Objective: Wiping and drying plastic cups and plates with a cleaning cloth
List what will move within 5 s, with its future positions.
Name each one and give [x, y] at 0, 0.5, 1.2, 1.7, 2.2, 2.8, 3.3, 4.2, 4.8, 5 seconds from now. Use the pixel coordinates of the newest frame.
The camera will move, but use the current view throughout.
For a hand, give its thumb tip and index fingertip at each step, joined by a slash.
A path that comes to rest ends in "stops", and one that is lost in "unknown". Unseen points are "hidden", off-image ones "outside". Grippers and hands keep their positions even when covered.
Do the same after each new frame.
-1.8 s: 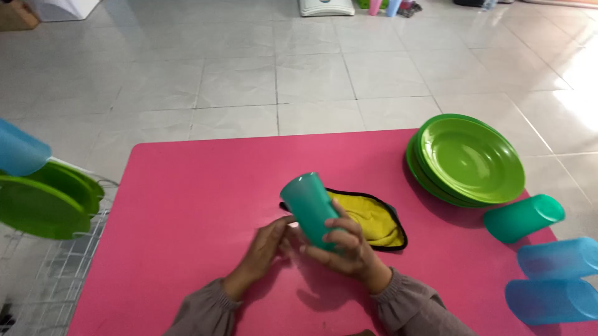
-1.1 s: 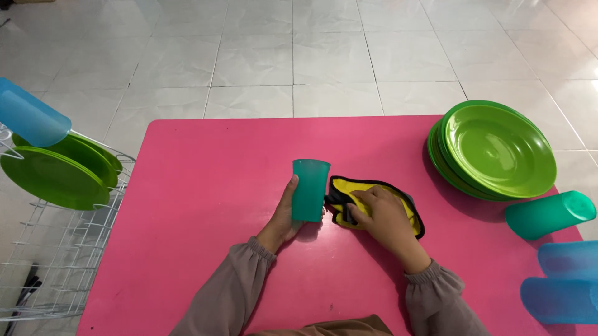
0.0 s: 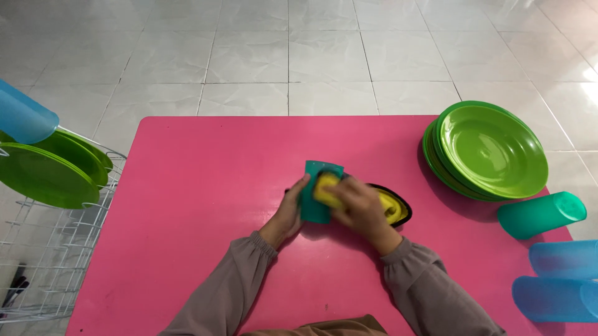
teal plastic cup: [318, 191] [314, 191] [307, 187] [306, 185] [308, 188] [306, 187] [308, 189] [312, 198] stops
yellow and grey cleaning cloth: [360, 198] [357, 199] [345, 209] [344, 206] [349, 206] [345, 209] [353, 205] stops
left hand: [305, 174]/[324, 177] [301, 173]/[322, 177] [288, 170]/[304, 166] [286, 168]/[313, 178] [290, 171]/[316, 178] [287, 170]/[314, 179] [291, 172]/[316, 179] [307, 181]/[316, 179] [308, 181]/[316, 179] [298, 177]/[320, 182]
right hand: [336, 206]/[325, 187] [331, 212]/[318, 193] [311, 231]/[295, 228] [314, 228]/[297, 223] [323, 221]/[304, 211] [318, 229]/[299, 220] [326, 220]/[309, 205] [336, 211]/[322, 194] [337, 208]/[322, 194] [335, 213]/[316, 199]

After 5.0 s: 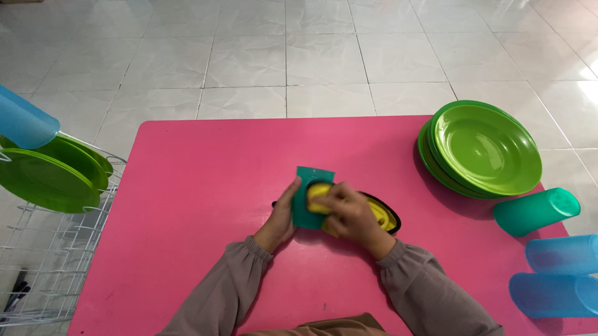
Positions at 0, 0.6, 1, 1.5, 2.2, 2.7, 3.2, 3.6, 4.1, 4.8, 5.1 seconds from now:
teal plastic cup: [311, 196] [307, 191] [312, 197] [310, 199] [310, 201] [302, 181] [302, 178] [302, 179] [302, 174] [312, 196] [306, 187]
yellow and grey cleaning cloth: [353, 207] [346, 211] [346, 202] [346, 203] [347, 205] [336, 214] [342, 216] [338, 215] [358, 196] [336, 187] [335, 222]
left hand: [296, 178]/[318, 183] [294, 172]/[320, 181] [303, 178]/[316, 174] [303, 178]/[315, 179] [299, 179]/[318, 180] [280, 168]/[306, 170] [275, 168]/[302, 168] [281, 169]/[303, 169] [314, 191]/[290, 155] [323, 212]/[328, 182] [302, 188]/[299, 160]
right hand: [332, 213]/[314, 199] [323, 229]/[304, 217] [337, 196]/[328, 180] [342, 200]/[327, 184] [339, 207]/[323, 191] [328, 219]/[316, 203] [324, 222]/[307, 211] [329, 216]/[318, 203] [400, 161]/[397, 153] [313, 238]/[325, 215] [317, 229]/[333, 215]

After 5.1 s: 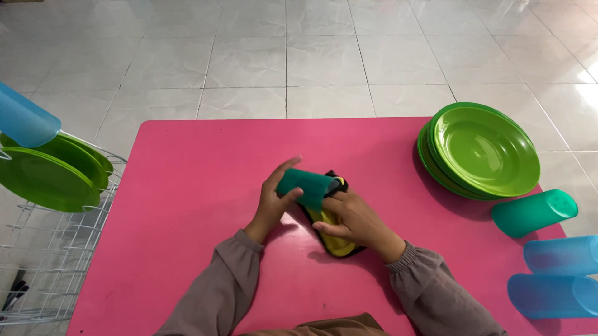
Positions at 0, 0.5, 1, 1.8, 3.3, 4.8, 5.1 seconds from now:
teal plastic cup: [306, 188] [296, 186] [311, 195] [314, 198] [311, 196] [313, 201] [318, 197]
yellow and grey cleaning cloth: [335, 222] [311, 215] [333, 182] [332, 183] [316, 218] [335, 194] [317, 224]
left hand: [303, 188]/[299, 160] [279, 166]/[288, 174] [285, 164]/[304, 167] [288, 172]/[304, 185] [281, 166]/[306, 178] [284, 177]/[301, 189] [288, 178]/[299, 180]
right hand: [317, 229]/[333, 215] [318, 243]/[316, 197] [328, 208]/[316, 204] [327, 211]/[329, 215] [314, 224]/[307, 214] [325, 219]/[312, 215] [317, 224]/[311, 215]

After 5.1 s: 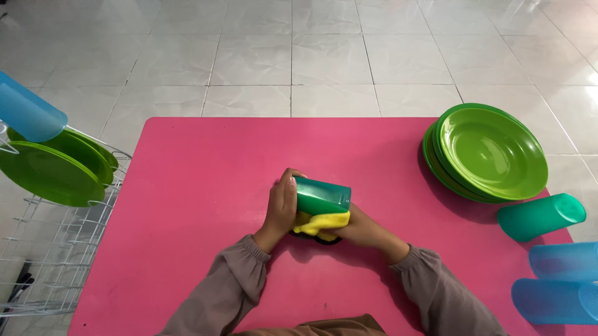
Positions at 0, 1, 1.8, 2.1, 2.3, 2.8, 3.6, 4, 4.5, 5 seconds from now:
teal plastic cup: [321, 197] [119, 162] outside outside [9, 140] stops
yellow and grey cleaning cloth: [320, 224] [305, 223] [306, 212] stops
lime green plastic plate: [493, 153] [493, 153] [493, 153] [493, 153] [493, 153] [493, 153] [493, 153] [522, 144] [537, 140] [402, 129]
left hand: [291, 178]/[302, 180] [101, 137]/[65, 134] outside outside [5, 112]/outside [227, 166]/[216, 144] [276, 190]/[278, 173] [286, 189]/[288, 170] [289, 187]/[290, 168] [297, 198]/[307, 187]
right hand: [320, 224]/[314, 216] [317, 231]/[296, 216] [318, 228]/[294, 214] [317, 227]/[296, 212] [321, 228]/[294, 213] [316, 224]/[302, 206] [431, 165]/[432, 141] [471, 157]/[486, 142] [477, 151]/[483, 138] [396, 177]/[384, 161]

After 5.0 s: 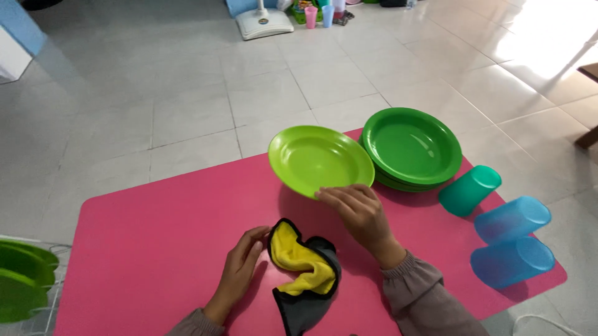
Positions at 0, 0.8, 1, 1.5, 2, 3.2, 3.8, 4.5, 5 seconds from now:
yellow and grey cleaning cloth: [304, 271] [304, 271] [297, 283] [295, 251] [265, 208] [278, 240] [259, 236] [270, 210] [301, 226]
lime green plastic plate: [320, 162] [254, 202] [245, 201] [257, 204] [293, 215] [271, 212] [284, 218] [289, 223] [279, 216]
left hand: [258, 243]/[266, 229] [212, 224]/[232, 209] [202, 223]/[221, 208] [198, 220]/[225, 202] [231, 221]/[255, 210] [211, 224]/[240, 208] [223, 223]/[250, 212] [230, 224]/[257, 213] [221, 222]/[248, 209]
right hand: [337, 200]/[321, 189] [290, 252]/[282, 240] [299, 300]/[278, 263] [297, 264]/[278, 247] [263, 220]/[252, 195] [285, 268]/[276, 242] [263, 260]/[251, 235] [269, 227]/[267, 199] [300, 250]/[297, 228]

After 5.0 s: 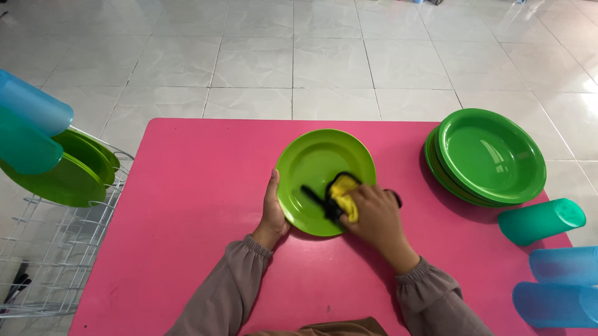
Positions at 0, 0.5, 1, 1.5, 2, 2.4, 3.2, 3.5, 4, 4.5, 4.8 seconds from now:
yellow and grey cleaning cloth: [344, 198] [305, 188] [364, 182] [300, 190] [354, 236] [311, 231] [337, 231] [307, 209] [349, 214] [306, 204] [349, 172]
lime green plastic plate: [325, 182] [332, 189] [328, 187] [337, 193] [332, 192] [331, 193] [330, 192] [338, 199] [328, 191] [337, 196] [339, 197]
left hand: [273, 171]/[297, 167] [277, 173]/[303, 170] [273, 171]/[300, 167] [272, 177]/[300, 175] [275, 174]/[302, 172] [275, 174]/[308, 176] [274, 172]/[300, 171] [281, 176]/[310, 179] [273, 173]/[300, 170] [280, 176]/[307, 180] [282, 178]/[311, 176]
right hand: [340, 220]/[343, 198] [308, 209]/[306, 177] [359, 204]/[367, 175] [299, 213]/[290, 178] [363, 263]/[348, 238] [319, 255]/[299, 227] [341, 247]/[333, 221] [308, 226]/[298, 200] [354, 226]/[353, 202] [305, 217]/[302, 181] [343, 177]/[355, 142]

